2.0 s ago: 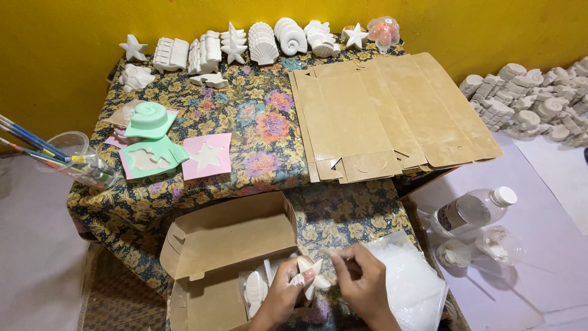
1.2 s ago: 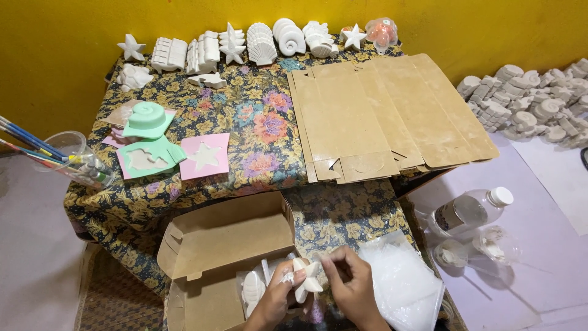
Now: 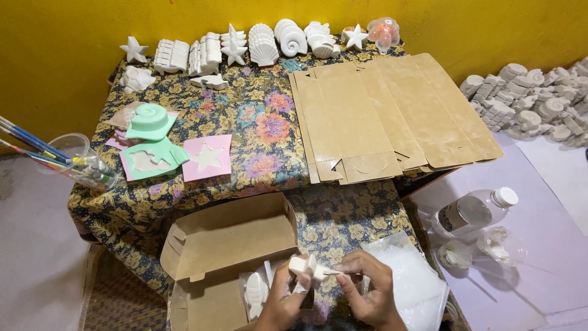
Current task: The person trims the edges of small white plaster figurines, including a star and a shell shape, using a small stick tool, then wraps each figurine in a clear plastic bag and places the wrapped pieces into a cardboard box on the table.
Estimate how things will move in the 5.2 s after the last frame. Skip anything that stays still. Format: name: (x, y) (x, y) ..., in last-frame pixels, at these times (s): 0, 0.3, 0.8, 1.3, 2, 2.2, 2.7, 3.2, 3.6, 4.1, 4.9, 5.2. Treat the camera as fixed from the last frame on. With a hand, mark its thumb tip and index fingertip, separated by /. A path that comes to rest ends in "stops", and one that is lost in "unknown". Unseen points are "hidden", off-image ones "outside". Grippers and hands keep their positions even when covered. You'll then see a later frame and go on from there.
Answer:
white plaster star figurine: (308, 268) (313, 282) (313, 283) (311, 263) (315, 262) (316, 268) (309, 258) (310, 263) (303, 266) (319, 283) (327, 280) (327, 280)
small stick tool: (334, 272) (330, 279) (327, 282) (325, 261) (340, 261) (334, 261) (318, 261) (341, 254) (351, 227) stops
left hand: (306, 272)/(313, 268) (306, 277)/(315, 270) (306, 279)/(312, 273) (308, 275)/(310, 246) (316, 272)/(310, 245) (320, 272)/(315, 250) (306, 267)/(301, 247) (310, 271)/(305, 247) (297, 258)/(312, 254) (309, 284)/(324, 276) (320, 313)/(317, 311) (381, 323)/(382, 308)
right hand: (338, 274)/(339, 275) (328, 281)/(337, 282) (326, 283)/(332, 285) (329, 265)/(335, 267) (334, 268)/(337, 244) (329, 264)/(326, 253) (323, 268)/(325, 269) (337, 253)/(336, 260) (333, 231)/(359, 202) (314, 298)/(307, 260) (372, 273)/(378, 240) (393, 263)/(405, 244)

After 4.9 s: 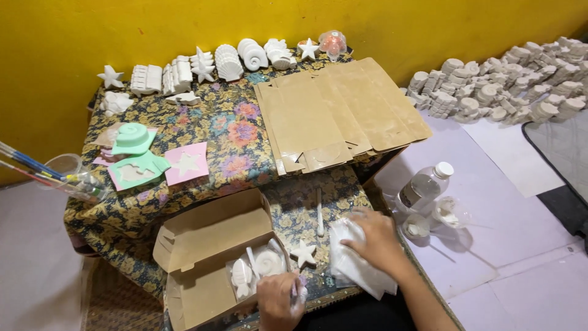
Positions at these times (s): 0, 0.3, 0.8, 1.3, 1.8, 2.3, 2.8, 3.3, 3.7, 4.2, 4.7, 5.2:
white plaster star figurine: (304, 253) (304, 253) (304, 253) (304, 253) (304, 253) (304, 253) (304, 253) (304, 253) (304, 253) (300, 260) (315, 231) (302, 233)
clear plastic bag: (354, 250) (357, 246) (360, 238) (324, 238) (269, 240) (269, 214) (262, 239) (258, 237) (247, 238) (247, 238) (247, 238) (270, 235)
left hand: (300, 282)/(297, 279) (350, 280)/(348, 268) (359, 278)/(351, 249) (344, 284)/(288, 235) (260, 261)/(261, 254) (268, 264)/(258, 225) (262, 239)/(263, 242) (267, 239)/(268, 240) (252, 235)/(251, 235) (251, 235)/(246, 236) (253, 235)/(250, 235) (272, 239)/(275, 235)
right hand: (341, 244)/(344, 216) (359, 235)/(369, 218) (374, 222)/(382, 229) (353, 232)/(342, 240) (290, 235)/(293, 229) (312, 215)/(320, 220) (307, 223)/(301, 216) (288, 252)/(279, 234) (302, 245)/(302, 223) (305, 272)/(291, 243) (318, 236)/(316, 223) (310, 232)/(317, 225)

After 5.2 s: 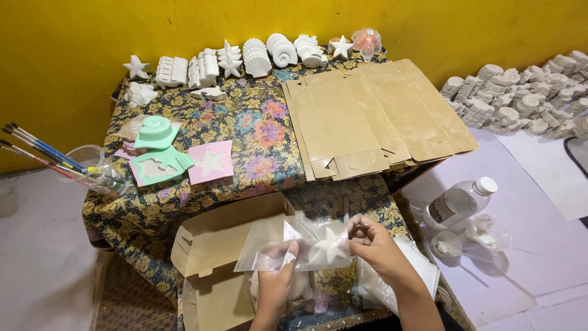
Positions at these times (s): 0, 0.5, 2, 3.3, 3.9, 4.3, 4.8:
white plaster star figurine: (330, 245) (315, 241) (304, 247) (324, 272) (327, 257) (323, 249) (330, 244)
clear plastic bag: (294, 244) (295, 246) (334, 221) (347, 252) (334, 237) (331, 239) (333, 229)
left hand: (297, 248)/(299, 243) (288, 249)/(306, 236) (318, 262)/(305, 238) (343, 280)/(339, 264) (313, 272)/(314, 257) (317, 257)/(309, 248) (322, 265)/(307, 241)
right hand: (339, 243)/(347, 237) (335, 237)/(316, 236) (319, 249)/(319, 249) (358, 253)/(360, 245) (332, 266)/(331, 260) (348, 242)/(347, 245) (345, 227)/(347, 229)

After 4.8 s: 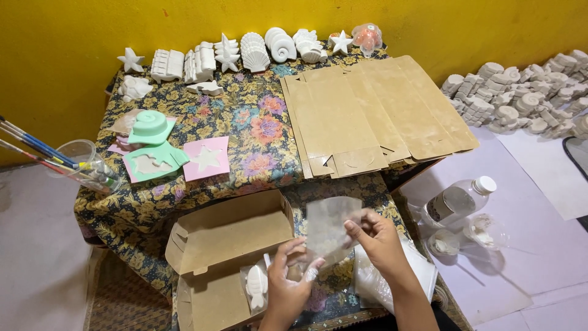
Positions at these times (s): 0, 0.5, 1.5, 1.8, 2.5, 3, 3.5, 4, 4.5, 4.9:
white plaster star figurine: (329, 243) (331, 250) (331, 258) (335, 257) (331, 264) (331, 264) (323, 268) (230, 319) outside outside
clear plastic bag: (332, 228) (330, 234) (332, 253) (335, 254) (333, 259) (332, 261) (325, 264) (231, 312) outside outside
left hand: (321, 264)/(305, 239) (317, 268)/(319, 243) (316, 255)/(316, 259) (321, 264)/(293, 226) (315, 275)/(325, 262) (338, 279)/(329, 252) (309, 272)/(321, 254) (252, 267)/(247, 249) (222, 316)/(228, 293) (212, 322)/(218, 295)
right hand: (344, 225)/(345, 227) (348, 234)/(341, 228) (344, 242)/(349, 242) (345, 234)/(342, 227) (339, 263)/(338, 252) (338, 246)/(339, 245) (326, 269)/(331, 261) (288, 270)/(284, 268) (254, 290)/(253, 286) (251, 294)/(248, 280)

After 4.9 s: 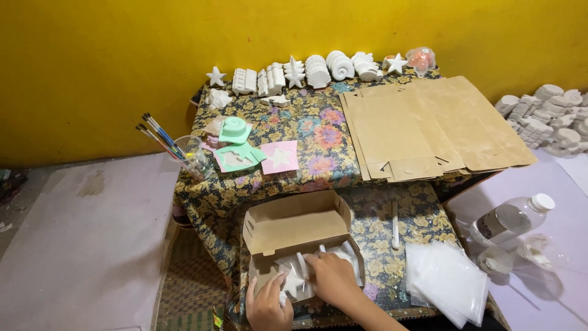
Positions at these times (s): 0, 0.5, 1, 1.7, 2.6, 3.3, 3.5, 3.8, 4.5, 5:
white plaster star figurine: (292, 282) (324, 276) stops
small stick tool: (395, 225) (395, 225) (395, 225) (395, 225) (395, 225) (395, 225) (395, 233) (390, 241) (382, 251) (381, 253)
clear plastic bag: (292, 278) (324, 271) stops
white plaster scallop shell figurine: (318, 77) (318, 77) (318, 77) (357, 72) (392, 238) (371, 252) (364, 252) (355, 246) stops
left hand: (280, 296)/(286, 274) (242, 292)/(242, 266) (268, 284)/(273, 266) (284, 281)/(288, 270) (303, 294)/(273, 271) (358, 255)/(368, 246) (348, 250)/(369, 250) (339, 251)/(352, 235) stops
right hand: (311, 279)/(309, 266) (315, 212)/(314, 208) (349, 81)/(347, 50) (361, 80)/(357, 76) (380, 240)/(384, 236) (389, 232)/(409, 239) (393, 242)/(398, 246) (392, 256)/(394, 253) (378, 256)/(382, 265) (379, 257)/(388, 266)

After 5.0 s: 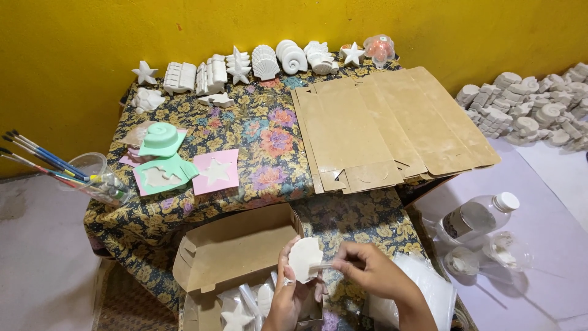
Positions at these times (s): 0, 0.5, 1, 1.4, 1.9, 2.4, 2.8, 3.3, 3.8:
small stick tool: (326, 267) (334, 248) (333, 248) (325, 253) (323, 262) (347, 224) (342, 260) (341, 266) (340, 249)
white plaster scallop shell figurine: (305, 259) (307, 260) (312, 265) (301, 258) (303, 258) (309, 261) (311, 263) (315, 265) (316, 259)
left hand: (286, 264)/(298, 240) (287, 262)/(302, 237) (288, 264)/(314, 252) (305, 262)/(301, 247) (308, 263)/(300, 249) (312, 267)/(307, 253) (309, 265)/(313, 252) (315, 265)/(321, 256) (322, 270)/(318, 252)
right hand: (331, 265)/(342, 275) (341, 250)/(347, 262) (320, 266)/(318, 258) (331, 250)/(336, 266) (328, 256)/(329, 276) (356, 226)/(349, 243) (342, 260)/(351, 266) (340, 261)/(359, 268) (324, 261)/(331, 267)

